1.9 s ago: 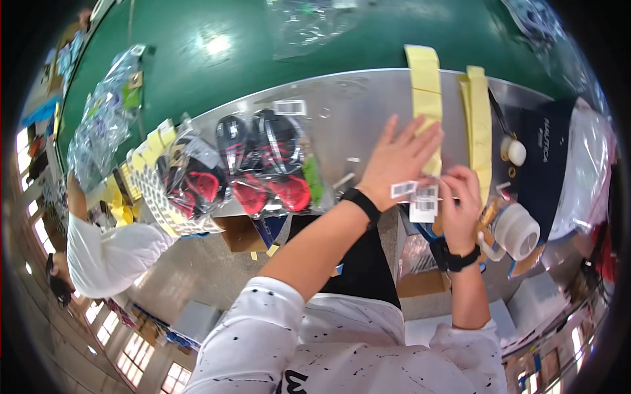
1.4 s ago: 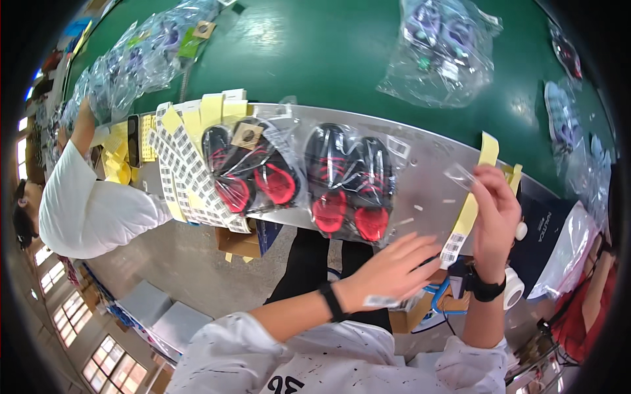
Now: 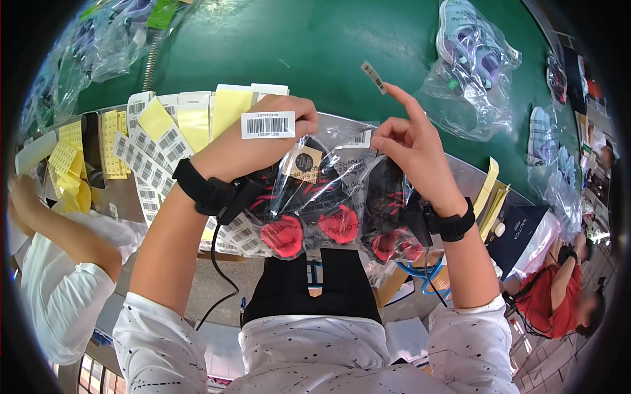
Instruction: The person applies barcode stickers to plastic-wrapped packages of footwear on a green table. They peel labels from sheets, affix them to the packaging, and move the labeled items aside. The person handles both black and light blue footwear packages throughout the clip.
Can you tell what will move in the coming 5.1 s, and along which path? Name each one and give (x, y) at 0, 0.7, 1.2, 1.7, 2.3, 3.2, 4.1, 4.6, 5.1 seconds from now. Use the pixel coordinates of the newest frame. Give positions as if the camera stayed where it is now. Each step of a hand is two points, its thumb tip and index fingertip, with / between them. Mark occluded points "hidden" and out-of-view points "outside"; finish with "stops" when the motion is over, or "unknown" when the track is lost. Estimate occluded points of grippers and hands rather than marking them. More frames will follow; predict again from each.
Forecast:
white barcode sticker: (268, 124) (261, 116) (280, 122) (273, 112) (265, 105) (262, 106) (288, 105) (282, 102) (258, 108)
white barcode sticker: (374, 77) (375, 73) (378, 75) (376, 70) (354, 133) (349, 132) (347, 135) (349, 129) (346, 126)
left hand: (312, 124)/(306, 126) (319, 121)/(307, 123) (329, 143)/(313, 134) (320, 116)/(309, 120) (320, 116)/(305, 122) (316, 117)/(307, 123) (336, 131)/(326, 129) (334, 124)/(324, 125) (325, 115)/(316, 107)
right hand: (378, 143)/(384, 91) (378, 139)/(385, 87) (381, 141)/(388, 88) (381, 134)/(388, 86) (372, 127)/(369, 126) (363, 122)/(363, 124) (363, 129)/(364, 132) (365, 124)/(384, 90) (373, 112)/(368, 109)

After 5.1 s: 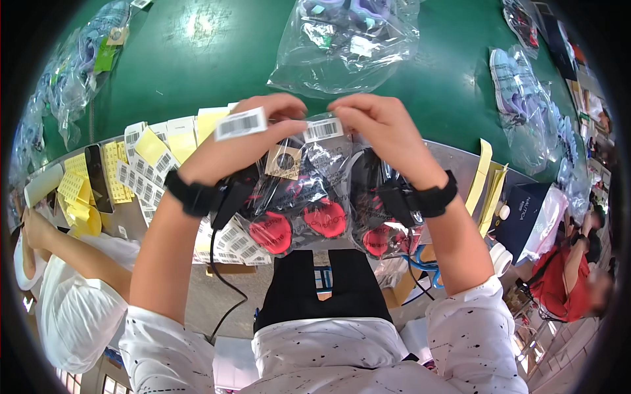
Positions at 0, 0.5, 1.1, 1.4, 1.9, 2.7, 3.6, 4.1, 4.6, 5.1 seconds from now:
bagged black and red shoes with brown tag: (298, 189) (295, 177) (427, 103) (438, 84) stops
bagged black and red shoes with green tag: (383, 207) (383, 207) (383, 207) (384, 200) (403, 207) (407, 208) (405, 208) (405, 208) (407, 209) (410, 209)
white barcode sticker: (241, 124) (296, 277) (391, 220) (421, 134) (404, 205) (403, 209) (394, 200) (390, 194) (395, 190) (398, 192)
left hand: (300, 122)/(293, 116) (307, 240)/(312, 217) (403, 152)/(432, 82) (445, 124)/(450, 111) (425, 178)/(426, 173) (423, 179)/(426, 174) (419, 177)/(420, 171) (423, 175)/(420, 167) (424, 172)/(421, 165) (428, 172)/(424, 166)
right hand: (346, 113)/(343, 111) (442, 204)/(437, 200) (424, 186)/(422, 176) (413, 175)/(412, 174) (424, 179)/(420, 176) (429, 181)/(426, 177) (428, 178)/(427, 175) (429, 175)/(423, 173) (432, 170)/(427, 167) (433, 174)/(430, 171)

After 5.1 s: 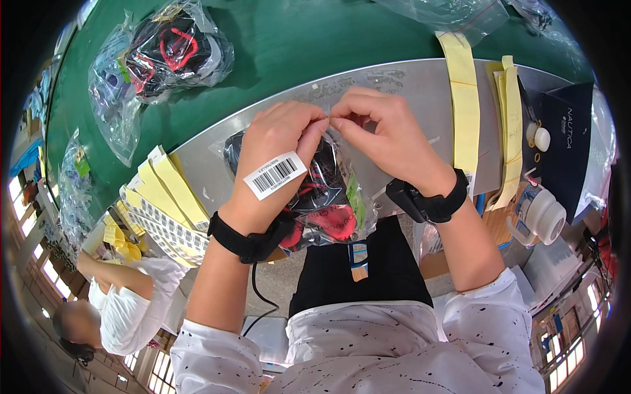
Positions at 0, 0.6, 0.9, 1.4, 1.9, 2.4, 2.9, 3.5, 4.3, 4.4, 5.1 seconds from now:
white barcode sticker: (275, 174) (279, 177) (267, 166) (278, 175) (274, 176) (279, 180) (263, 169) (282, 179) (268, 169) (269, 169) (276, 166)

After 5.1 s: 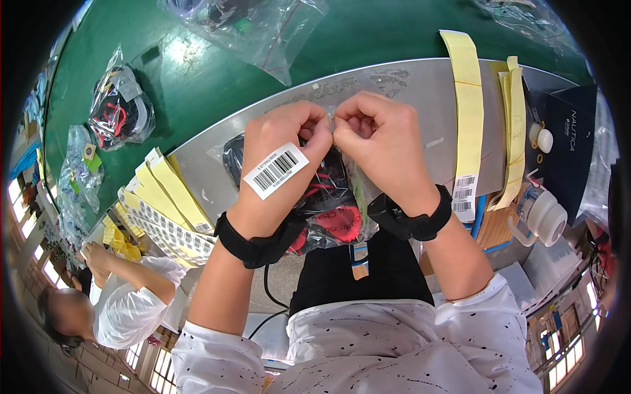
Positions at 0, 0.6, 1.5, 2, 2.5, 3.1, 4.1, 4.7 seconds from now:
bagged black and red shoes with green tag: (308, 190) (308, 190) (308, 190) (308, 190) (311, 190) (306, 191) (274, 183) (274, 183)
white barcode sticker: (275, 169) (273, 173) (271, 168) (273, 172) (275, 176) (236, 191) (218, 271) (204, 259)
left hand: (326, 122)/(318, 119) (319, 119)/(315, 113) (323, 121)/(319, 120) (319, 121)/(318, 117) (324, 123)/(321, 117) (260, 138)/(255, 126) (217, 238)/(208, 225) (214, 228)/(202, 212)
right hand: (341, 126)/(346, 122) (346, 115)/(344, 113) (341, 120)/(345, 118) (341, 122)/(343, 117) (355, 115)/(354, 114) (355, 115)/(358, 116) (196, 227)/(200, 221) (192, 251)/(196, 246)

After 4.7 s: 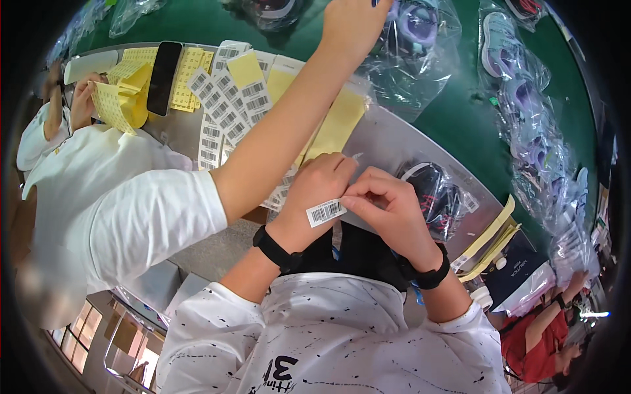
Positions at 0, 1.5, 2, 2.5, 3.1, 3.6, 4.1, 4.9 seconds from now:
bagged light blue shoes: (412, 44) (394, 25) (388, 22) (390, 24) (391, 22) (391, 25) (389, 2) (389, 2)
bagged light blue shoes with white tag: (508, 64) (508, 64) (508, 64) (508, 64) (508, 64) (508, 64) (488, 61) (491, 59)
barcode label sheet with yellow end: hidden hidden hidden hidden hidden (364, 147) (316, 151) (463, 163)
white barcode sticker: (325, 212) outside outside (532, 41) outside outside outside outside
left hand: (351, 191)/(352, 170) (434, 31)/(433, 4) (427, 30)/(429, 2) (417, 56)/(425, 45) (417, 77)/(429, 61) (389, 146)/(392, 123) (319, 155)/(296, 151) (459, 180)/(462, 156)
right hand: (346, 204)/(348, 200) (467, 6)/outside outside (530, 52)/(529, 49) outside/(460, 0) (460, 3)/outside (504, 86)/(513, 73) (476, 182)/(473, 178)

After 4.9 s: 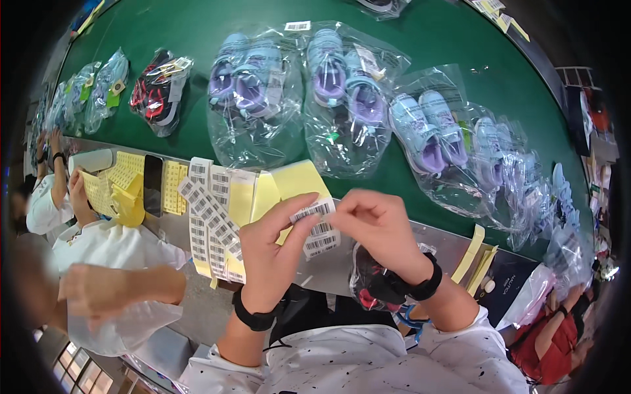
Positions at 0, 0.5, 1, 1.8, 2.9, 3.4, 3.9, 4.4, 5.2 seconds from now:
bagged light blue shoes with green tag: (434, 136) (434, 136) (434, 136) (434, 136) (425, 121) (426, 122) (437, 120) stops
bagged light blue shoes: (491, 163) (491, 163) (491, 163) (491, 163) (491, 163) (491, 163) (490, 150) (473, 123) (473, 123)
barcode label sheet with yellow end: (311, 205) (345, 202) (351, 204) (407, 149) (397, 160) (398, 166) (391, 205) (462, 210) (457, 219)
white barcode sticker: (312, 211) (399, 198) (389, 50) (398, 31) hidden hidden hidden hidden hidden
white barcode sticker: hidden hidden hidden (437, 148) (445, 68) (436, 67) stops
white barcode sticker: hidden hidden hidden hidden hidden hidden hidden (462, 206) (519, 115)
left hand: (309, 221)/(307, 199) (343, 213)/(330, 173) (351, 217)/(334, 178) (397, 167)/(397, 147) (402, 171)/(384, 141) (401, 180)/(384, 148) (393, 209)/(391, 190) (462, 210)/(459, 195) (455, 216)/(447, 184)
right hand: (330, 217)/(332, 214) (406, 193)/(414, 191) (393, 52)/(390, 56) (434, 152)/(430, 140) (442, 71)/(442, 73) (428, 71)/(427, 66) (507, 163)/(509, 146) (483, 190)/(490, 170) (519, 120)/(519, 124)

